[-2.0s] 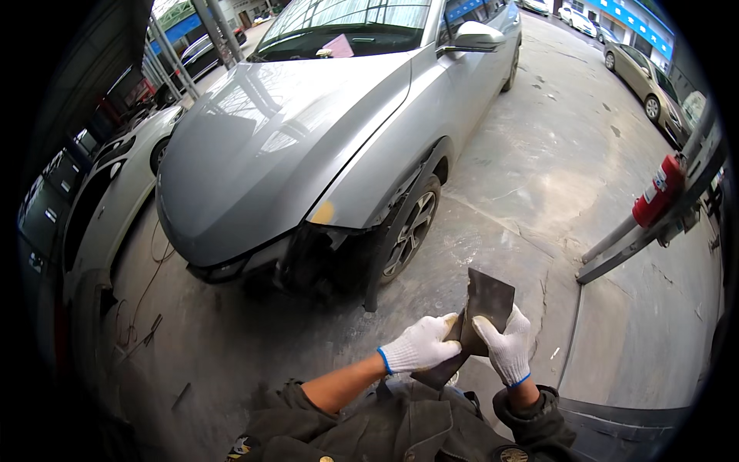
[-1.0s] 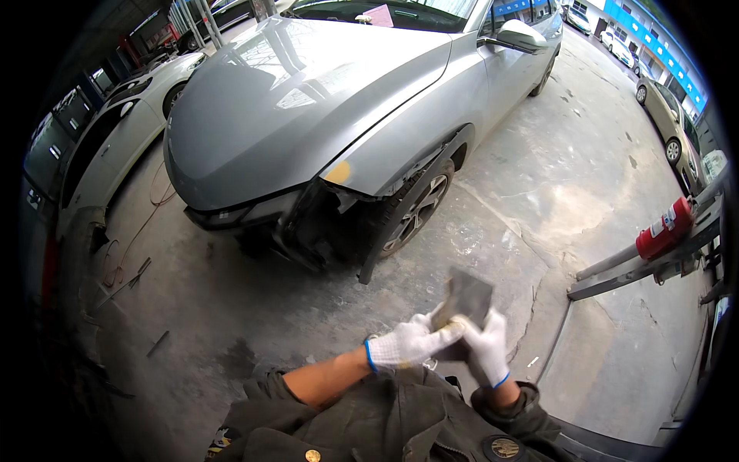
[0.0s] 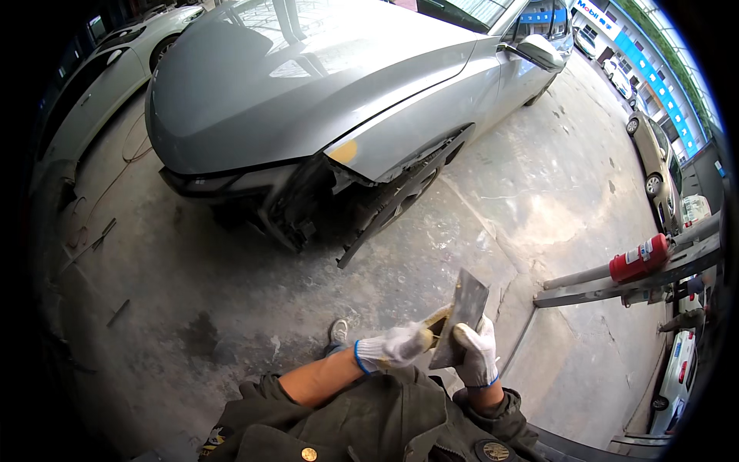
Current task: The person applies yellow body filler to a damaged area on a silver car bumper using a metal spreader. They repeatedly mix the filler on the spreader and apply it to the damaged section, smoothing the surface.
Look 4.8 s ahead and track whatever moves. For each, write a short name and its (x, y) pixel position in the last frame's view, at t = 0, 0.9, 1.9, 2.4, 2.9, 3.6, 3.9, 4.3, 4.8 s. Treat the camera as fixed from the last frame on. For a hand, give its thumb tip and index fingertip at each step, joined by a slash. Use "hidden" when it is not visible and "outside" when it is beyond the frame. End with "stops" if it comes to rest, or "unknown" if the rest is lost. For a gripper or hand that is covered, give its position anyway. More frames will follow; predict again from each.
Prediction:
rectangular metal spreader: (438, 327) (427, 362) (235, 420) (143, 329) (145, 298) (161, 307) (162, 281) (168, 287) (166, 296)
rectangular metal spreader: (461, 318) (452, 381) (264, 401) (165, 300) (163, 303) (166, 344) (189, 352) (175, 355) (177, 347)
left hand: (424, 339)/(434, 335) (414, 371)/(430, 323) (249, 420)/(260, 398) (143, 311)/(165, 304) (143, 286)/(154, 289) (161, 296)/(169, 297) (160, 266)/(169, 263) (167, 275)/(177, 272) (166, 289)/(175, 285)
right hand: (454, 327)/(447, 313) (458, 381)/(451, 365) (262, 403)/(269, 395) (161, 300)/(169, 296) (158, 300)/(167, 311) (155, 342)/(163, 349) (192, 352)/(198, 352) (162, 342)/(151, 327) (163, 337)/(154, 331)

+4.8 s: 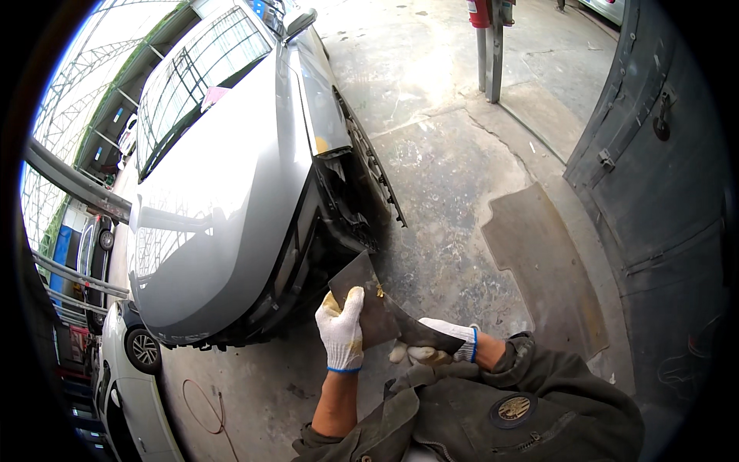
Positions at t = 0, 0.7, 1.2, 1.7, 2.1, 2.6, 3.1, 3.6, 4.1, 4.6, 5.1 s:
rectangular metal spreader: (365, 300) (364, 303) (380, 303) (375, 302) (434, 323) (383, 283) (431, 324) (405, 305) (413, 316) (427, 328) (400, 276)
rectangular metal spreader: (420, 329) (432, 323) (440, 321) (442, 329) (421, 293) (446, 306) (467, 274) (444, 303) (426, 327) (437, 280) (424, 301)
left hand: (358, 290)/(358, 285) (354, 290)/(356, 289) (372, 293)/(375, 291) (368, 290)/(370, 283) (432, 315)/(431, 308) (375, 291)/(372, 278) (437, 318)/(429, 295) (389, 288)/(396, 286) (388, 297)/(399, 299) (411, 307)/(422, 307) (414, 297)/(415, 293)
right hand: (405, 343)/(396, 358) (407, 324)/(395, 339) (416, 326)/(402, 336) (425, 333)/(429, 353) (440, 320)/(428, 318) (445, 294)/(446, 282) (475, 261)/(496, 242) (448, 295)/(446, 284) (436, 325)/(423, 317) (447, 278)/(441, 282) (418, 321)/(427, 278)

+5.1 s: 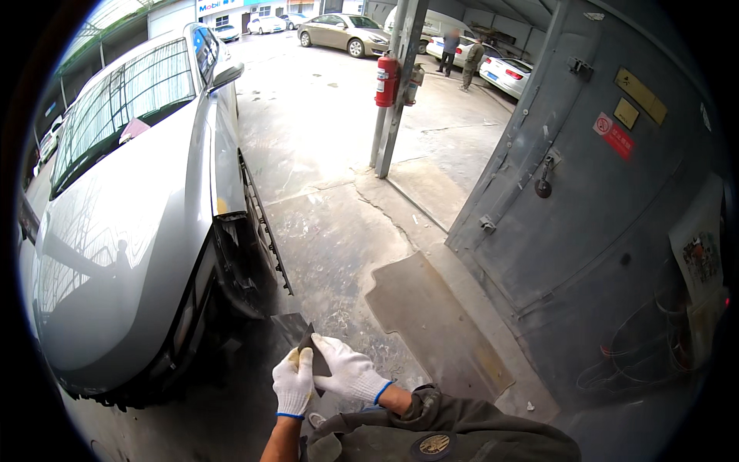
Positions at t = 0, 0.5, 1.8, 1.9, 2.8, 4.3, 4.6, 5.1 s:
rectangular metal spreader: (293, 333) (276, 331) (268, 372) (268, 372) (277, 357) (312, 388) (291, 392) (266, 343)
rectangular metal spreader: (318, 356) (331, 347) (308, 355) (307, 356) (310, 358) (290, 364) (290, 357) (314, 344)
left hand: (309, 351)/(309, 348) (284, 347)/(254, 319) (299, 376)/(295, 367) (299, 377)/(295, 369) (292, 366)/(287, 362) (291, 374)/(300, 375) (272, 362)/(294, 378) (287, 351)/(285, 348)
right hand: (315, 374)/(318, 335) (327, 348)/(323, 340) (304, 357)/(303, 343) (303, 358)/(301, 345) (302, 354)/(300, 344) (297, 363)/(290, 350) (296, 363)/(285, 348) (309, 345)/(307, 324)

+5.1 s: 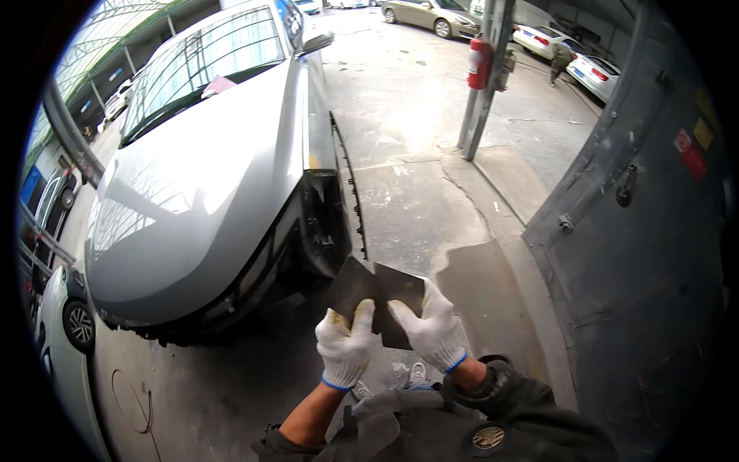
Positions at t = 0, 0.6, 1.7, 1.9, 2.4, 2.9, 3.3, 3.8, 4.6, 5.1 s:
rectangular metal spreader: (350, 295) (363, 316) (362, 308) (364, 318) (368, 352) (376, 283) (332, 301) (370, 319) (393, 362) (378, 309)
rectangular metal spreader: (398, 303) (392, 319) (398, 312) (398, 313) (363, 299) (395, 318) (406, 311) (404, 318) (401, 326) (413, 323)
left hand: (371, 306)/(368, 302) (377, 326)/(378, 318) (375, 308)/(366, 290) (377, 319)/(373, 303) (370, 350)/(370, 334) (347, 320)/(343, 294) (352, 305)/(348, 293) (390, 324)/(384, 315) (400, 339)/(394, 340) (388, 314)/(384, 291)
right hand: (394, 302)/(395, 282) (390, 316)/(389, 306) (387, 307)/(391, 301) (387, 307)/(388, 301) (364, 308)/(359, 297) (392, 327)/(385, 308) (400, 311)/(400, 304) (402, 308)/(403, 301) (404, 326)/(403, 315) (409, 311)/(409, 303)

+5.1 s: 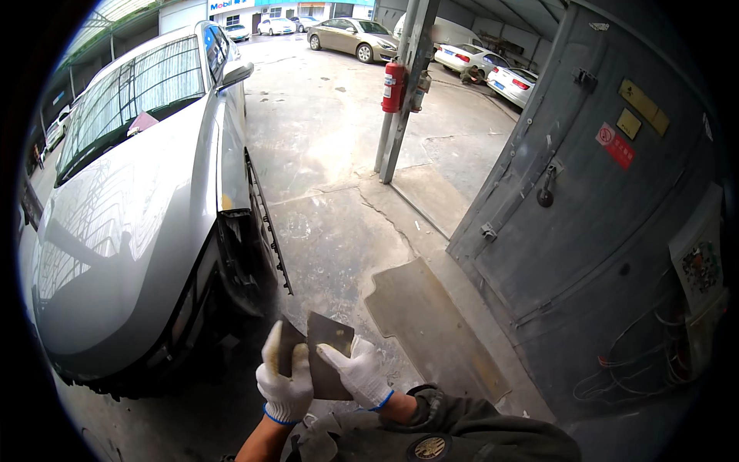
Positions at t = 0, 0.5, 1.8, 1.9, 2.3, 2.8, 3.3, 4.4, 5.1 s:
rectangular metal spreader: (291, 346) (321, 400) (302, 370) (303, 371) (300, 365) (285, 361) (283, 349) (290, 360) (279, 363)
rectangular metal spreader: (330, 356) (327, 360) (361, 318) (367, 310) (333, 347) (336, 377) (354, 385) (356, 388) (322, 380)
left hand: (302, 350)/(293, 329) (320, 374)/(318, 365) (284, 357)/(293, 361) (287, 353)/(294, 357) (284, 348)/(291, 352) (269, 343)/(275, 343) (273, 328)/(279, 327) (273, 341)/(279, 342) (258, 348)/(266, 351)
right hand: (324, 345)/(324, 337) (327, 360)/(324, 351) (360, 306)/(373, 298) (367, 301)/(374, 293) (327, 356)/(332, 354) (331, 372)/(336, 371) (324, 385)/(311, 408) (325, 370)/(312, 391) (324, 381)/(324, 377)

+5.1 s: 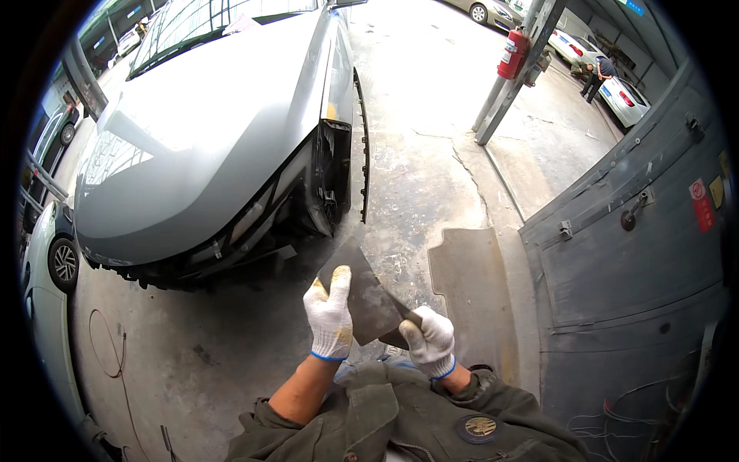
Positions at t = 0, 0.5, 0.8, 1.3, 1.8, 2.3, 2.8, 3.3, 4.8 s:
rectangular metal spreader: (360, 291) (373, 280) (387, 313) (389, 321) (377, 315) (388, 323) (379, 298) (388, 330) (465, 215)
rectangular metal spreader: (401, 321) (408, 311) (417, 309) (419, 295) (406, 315) (422, 301) (414, 336) (407, 343) (450, 183)
left hand: (342, 270)/(350, 275) (384, 288)/(365, 259) (399, 322)/(391, 289) (379, 287)/(384, 284) (369, 286)/(376, 294) (396, 316)/(400, 302) (382, 300)/(388, 292) (392, 301)/(394, 303) (469, 203)/(471, 208)
right hand: (403, 324)/(404, 319) (413, 299)/(411, 291) (420, 293)/(416, 287) (420, 302)/(417, 298) (420, 324)/(408, 309) (422, 289)/(420, 284) (410, 307)/(403, 311) (389, 299)/(377, 308) (456, 168)/(446, 181)

